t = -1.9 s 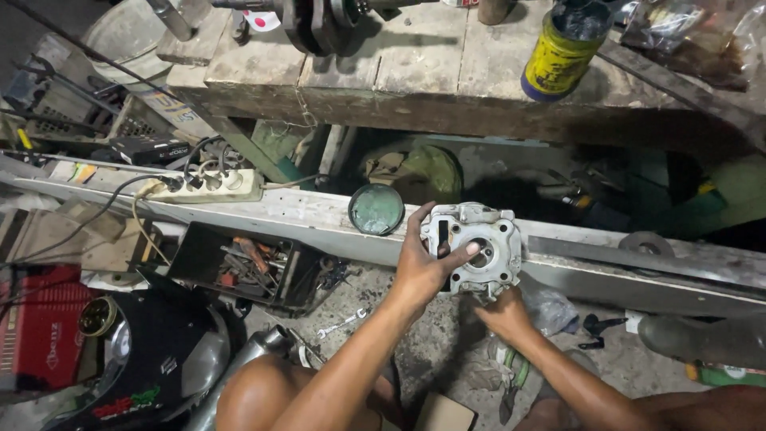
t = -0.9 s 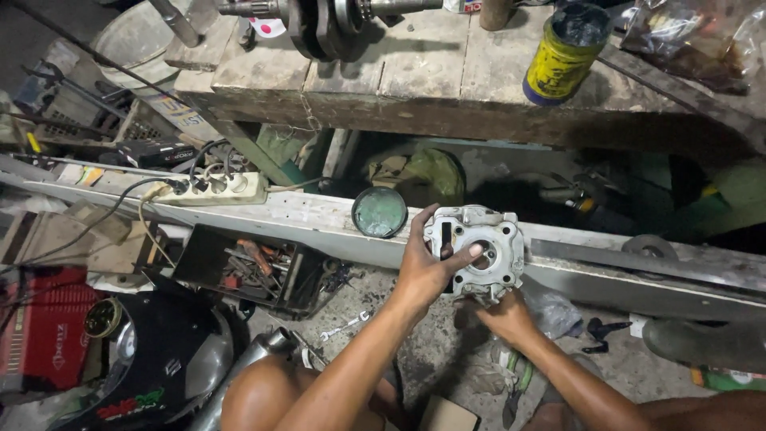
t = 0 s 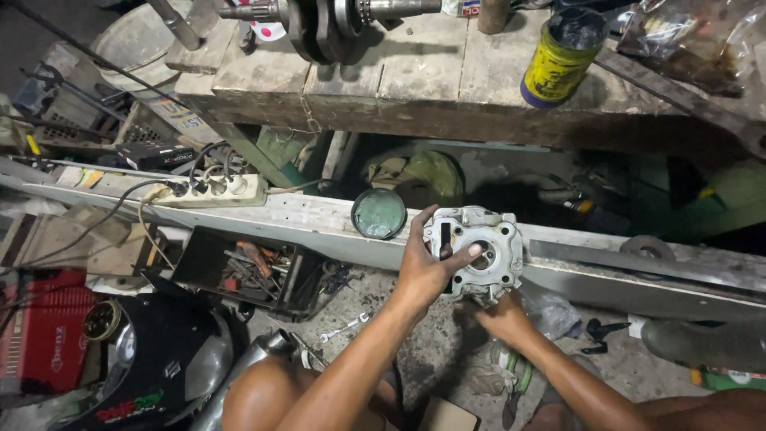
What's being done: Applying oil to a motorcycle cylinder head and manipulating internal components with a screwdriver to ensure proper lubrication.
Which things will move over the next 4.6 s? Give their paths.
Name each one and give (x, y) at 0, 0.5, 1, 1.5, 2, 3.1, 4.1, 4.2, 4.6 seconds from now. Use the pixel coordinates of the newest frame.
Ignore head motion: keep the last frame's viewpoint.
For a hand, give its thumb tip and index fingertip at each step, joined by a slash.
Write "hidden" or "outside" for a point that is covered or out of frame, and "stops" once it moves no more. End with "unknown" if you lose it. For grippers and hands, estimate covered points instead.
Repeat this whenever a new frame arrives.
right hand: (461, 313)/(476, 287) (466, 321)/(483, 304) (461, 323)/(483, 316) (469, 321)/(483, 322) (461, 310)/(478, 315) (469, 310)/(483, 313) (472, 322)/(483, 306) (470, 319)/(481, 302) (471, 312)/(485, 311)

